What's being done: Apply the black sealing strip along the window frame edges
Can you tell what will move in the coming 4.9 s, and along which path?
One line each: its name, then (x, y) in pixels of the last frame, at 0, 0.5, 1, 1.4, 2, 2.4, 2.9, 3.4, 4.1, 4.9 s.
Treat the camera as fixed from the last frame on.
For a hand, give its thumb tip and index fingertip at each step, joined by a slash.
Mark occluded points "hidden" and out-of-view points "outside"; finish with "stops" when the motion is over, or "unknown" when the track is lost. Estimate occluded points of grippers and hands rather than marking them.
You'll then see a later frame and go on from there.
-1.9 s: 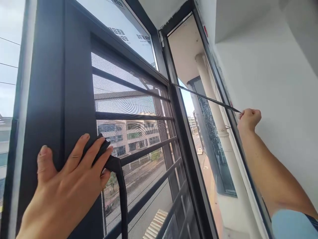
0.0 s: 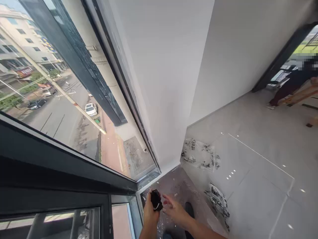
black sealing strip: (156, 200) (168, 194) (159, 186) (161, 185) stops
left hand: (153, 187)/(155, 189) (167, 187)/(166, 186) (160, 179)/(159, 181) (160, 179)/(162, 180) stops
right hand: (165, 212)/(162, 198) (171, 199)/(169, 196) unknown

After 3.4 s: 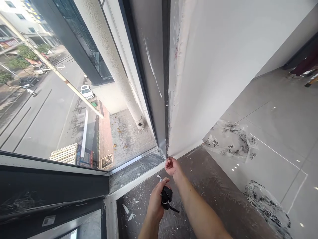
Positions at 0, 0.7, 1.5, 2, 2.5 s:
black sealing strip: (166, 197) (169, 197) (171, 196) stops
left hand: (165, 178)/(169, 180) (167, 179)/(171, 181) (169, 178)/(173, 180) (170, 178)/(173, 181) (172, 177)/(175, 180)

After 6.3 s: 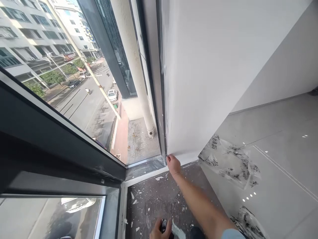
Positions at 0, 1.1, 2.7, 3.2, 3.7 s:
black sealing strip: (163, 227) (169, 218) (165, 168) (166, 171) (166, 178)
white protective tape with red print: (164, 126) hidden (169, 155) stops
left hand: (165, 214)/(163, 217) (166, 204)/(162, 206) (169, 158)/(167, 161) (171, 160)/(169, 163) (173, 166)/(170, 171)

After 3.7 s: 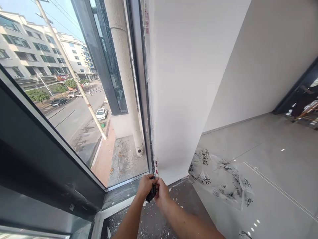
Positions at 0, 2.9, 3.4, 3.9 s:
black sealing strip: (152, 192) outside hidden (157, 138)
white protective tape with red print: (157, 169) (168, 144) (181, 129) (182, 138)
left hand: (160, 177)/(156, 183) (196, 221)/(182, 234) (197, 223)/outside (158, 126)/(152, 133)

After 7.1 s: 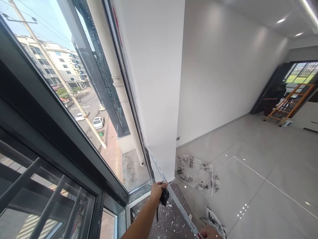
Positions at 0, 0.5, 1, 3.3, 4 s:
black sealing strip: (164, 197) (164, 211) (168, 224) (144, 134) (146, 143)
white protective tape with red print: (175, 199) (169, 199) (186, 232) (150, 155) (156, 167)
left hand: (169, 182)/(167, 185) (169, 192)/(168, 196) (176, 204)/(172, 203) (144, 126)/(140, 128) (148, 133)/(142, 132)

